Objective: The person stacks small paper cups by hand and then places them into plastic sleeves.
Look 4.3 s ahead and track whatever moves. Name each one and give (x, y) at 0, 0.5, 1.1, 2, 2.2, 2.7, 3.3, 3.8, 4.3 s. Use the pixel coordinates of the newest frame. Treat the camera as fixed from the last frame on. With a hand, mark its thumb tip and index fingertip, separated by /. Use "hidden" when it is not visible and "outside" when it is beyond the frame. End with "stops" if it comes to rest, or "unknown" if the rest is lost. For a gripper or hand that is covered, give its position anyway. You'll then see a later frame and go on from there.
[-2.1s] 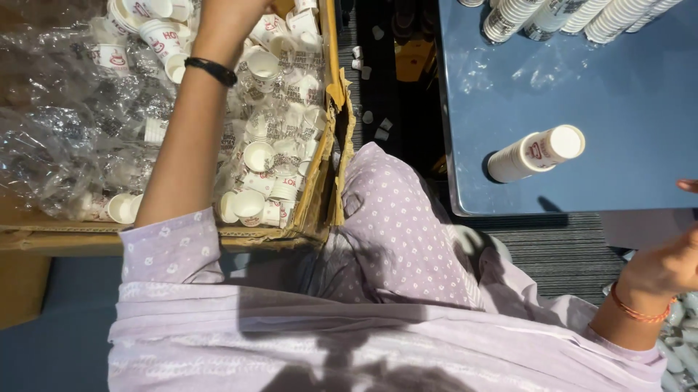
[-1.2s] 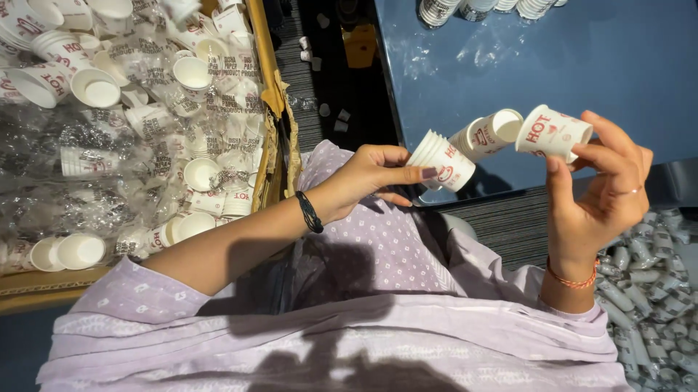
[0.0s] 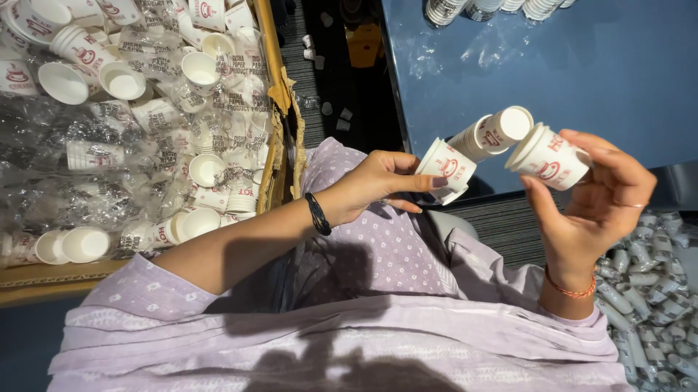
bunch of nested paper cups: (445, 170) (443, 204) (454, 206) (439, 154) (436, 130) (228, 110) (222, 125) hidden hidden
white paper cup with red print: (549, 158) (567, 126) (514, 127) (514, 127) hidden hidden hidden hidden hidden
white paper cup with red print: hidden hidden hidden (574, 151) (557, 120) (515, 115) stops
left hand: (435, 179)/(438, 181) (434, 211)/(434, 210) (440, 210)/(446, 215) (428, 166)/(436, 164) (421, 144)/(429, 141) (216, 117)/(216, 104) (241, 57)/(240, 50) unknown
right hand: (516, 175)/(575, 152) (548, 151)/(601, 126) (487, 200)/(507, 175) (548, 172)/(604, 161) (546, 142)/(571, 130) (549, 144)/(573, 129) (606, 156)/(588, 146) (643, 173)/(628, 157) (603, 55)/(607, 4)

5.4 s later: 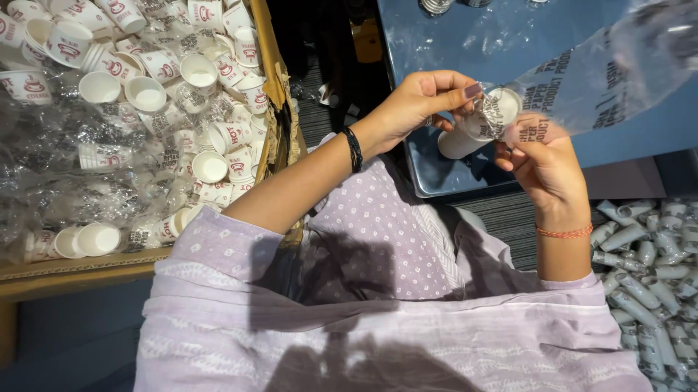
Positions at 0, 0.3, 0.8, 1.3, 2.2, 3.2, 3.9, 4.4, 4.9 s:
tall stack of paper cups: (476, 126) (476, 126) (476, 126) (476, 126) (485, 81) (451, 97) (460, 91) (452, 92) (453, 93)
clear printed plastic sleeve: (589, 78) (592, 89) (569, 93) (500, 113) (490, 70) (451, 91) (461, 87) (452, 89) (453, 87)
left hand: (470, 91)/(477, 100) (466, 101)/(472, 105) (459, 104)/(465, 107) (437, 93)/(452, 62) (466, 140)/(461, 73) (452, 123)/(454, 103) (447, 113)/(439, 109) (448, 123)/(439, 98) (445, 134)/(455, 122)
right hand: (511, 133)/(511, 125) (506, 142)/(508, 133) (485, 153)/(491, 142) (469, 158)/(498, 133) (471, 136)/(496, 101) (465, 140)/(481, 126) (460, 143)/(459, 131) (460, 148)/(453, 140) (465, 145)/(486, 139)

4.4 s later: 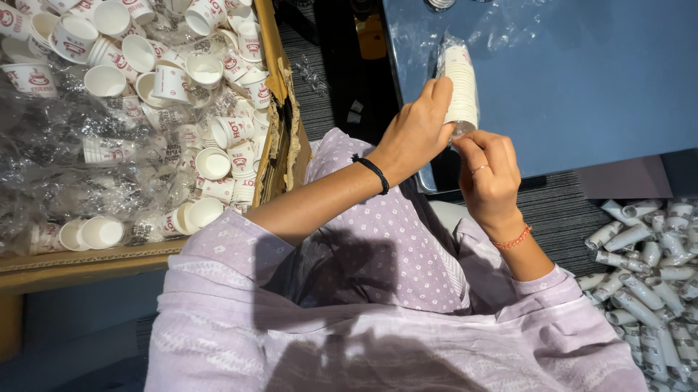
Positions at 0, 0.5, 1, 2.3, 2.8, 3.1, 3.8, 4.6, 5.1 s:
tall stack of paper cups: (458, 89) (459, 90) (496, 86) outside outside stops
clear printed plastic sleeve: (458, 86) (459, 85) (497, 82) outside outside stops
left hand: (453, 120)/(445, 95) (450, 132)/(461, 120) (485, 134)/(454, 50) (458, 146)/(484, 107) (456, 146)/(478, 128) (466, 119)/(479, 109) (155, 44)/(116, 18) (158, 71)/(115, 15) (220, 118)/(222, 85)
right hand: (465, 146)/(458, 137) (469, 143)/(491, 137) (481, 133)/(507, 118) (521, 29)/(548, 12) (521, 43)/(522, 13) (492, 67)/(494, 53) (501, 92)/(501, 80) (505, 98)/(505, 85) (508, 100)/(508, 86)

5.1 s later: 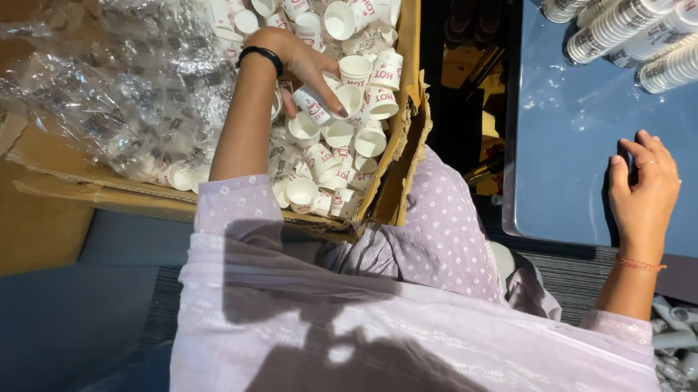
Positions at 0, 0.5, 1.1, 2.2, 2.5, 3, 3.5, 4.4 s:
short stack of paper cups: (313, 105) (321, 116) (565, 177) (575, 192) stops
white paper cup with red print: (386, 70) (386, 70) (386, 70) (386, 70) (386, 70) (380, 76) (378, 82) (504, 224)
white paper cup with red print: (381, 101) (381, 101) (381, 101) (381, 101) (381, 101) (362, 101) (361, 104) (462, 241)
left hand: (336, 112)/(341, 81) (315, 113)/(326, 81) (542, 166)/(547, 152) (369, 68)/(362, 25) (364, 118)/(392, 38) (362, 95)/(386, 56) (357, 105)/(371, 76) (466, 240)/(522, 230)
right hand: (621, 169)/(626, 155) (621, 162)/(627, 147) (536, 221)/(610, 178) (595, 203)/(641, 173) (597, 205)/(643, 173) (604, 205)/(649, 174) (604, 206)/(651, 172) (537, 242)/(550, 218)

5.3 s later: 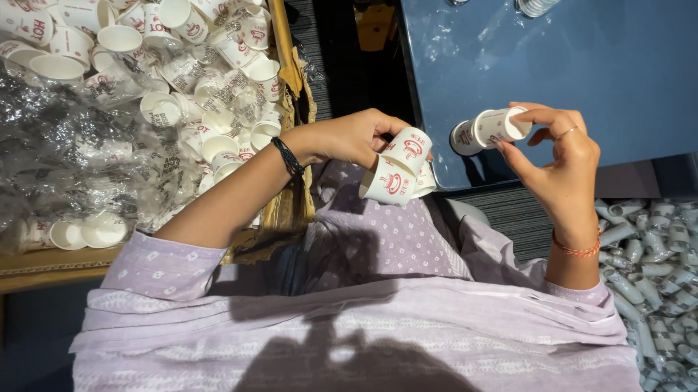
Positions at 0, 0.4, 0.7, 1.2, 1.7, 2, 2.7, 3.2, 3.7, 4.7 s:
white paper cup with red print: (503, 126) (484, 129) (484, 129) hidden hidden hidden hidden hidden hidden hidden
white paper cup with red print: (422, 181) (432, 174) (454, 186) (514, 117) (488, 128) (488, 128) hidden hidden hidden hidden
white paper cup with red print: (408, 148) (412, 137) (428, 136) (425, 126) (429, 177) (433, 189) (508, 127) (491, 128) hidden hidden
white paper cup with red print: (388, 182) (396, 175) (413, 170) (418, 164) (409, 210) (400, 211) (420, 160) (427, 179) (518, 124) (488, 124)
left hand: (394, 180)/(423, 150) (403, 175)/(431, 142) (421, 165)/(443, 140) (419, 156)/(432, 137) (402, 204)/(436, 174) (411, 207)/(443, 175) (415, 153)/(422, 142) (421, 166)/(421, 158) (422, 180)/(436, 159) (203, 49)/(169, 20)
right hand: (501, 141)/(524, 119) (491, 148)/(494, 132) (441, 197)/(460, 163) (504, 132)/(538, 97) (441, 208)/(453, 156) (440, 207)/(439, 177) (504, 143)/(525, 124) (435, 206)/(466, 164) (518, 136)/(529, 121) (547, 132)/(560, 112)

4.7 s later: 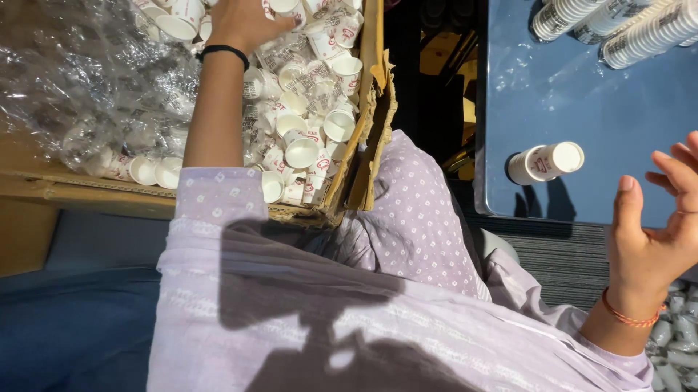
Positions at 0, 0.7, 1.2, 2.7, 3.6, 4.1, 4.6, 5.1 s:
white paper cup with red print: hidden (258, 84) (271, 71) (509, 193) (601, 175) (575, 162) (575, 162) hidden
white paper cup with red print: hidden (289, 68) (308, 49) (510, 142) (502, 106) (504, 212) (514, 222) (596, 168)
clear printed plastic sleeve: hidden (287, 118) (264, 129) (430, 216) (456, 182) (401, 260) (406, 231) (390, 238)
left hand: (296, 33)/outside (277, 93)/(300, 73) (297, 75)/(335, 44) (496, 168)/(532, 124) (493, 137)/(509, 82) (473, 230)/(530, 195) (475, 212)/(498, 179) (458, 229)/(473, 220)
right hand: (630, 182)/(651, 165) (645, 205)/(667, 182) (638, 192)/(663, 178) (503, 216)/(571, 169) (582, 194)/(607, 191) (550, 201)/(562, 183) (481, 246)/(510, 192) (588, 173)/(626, 150)

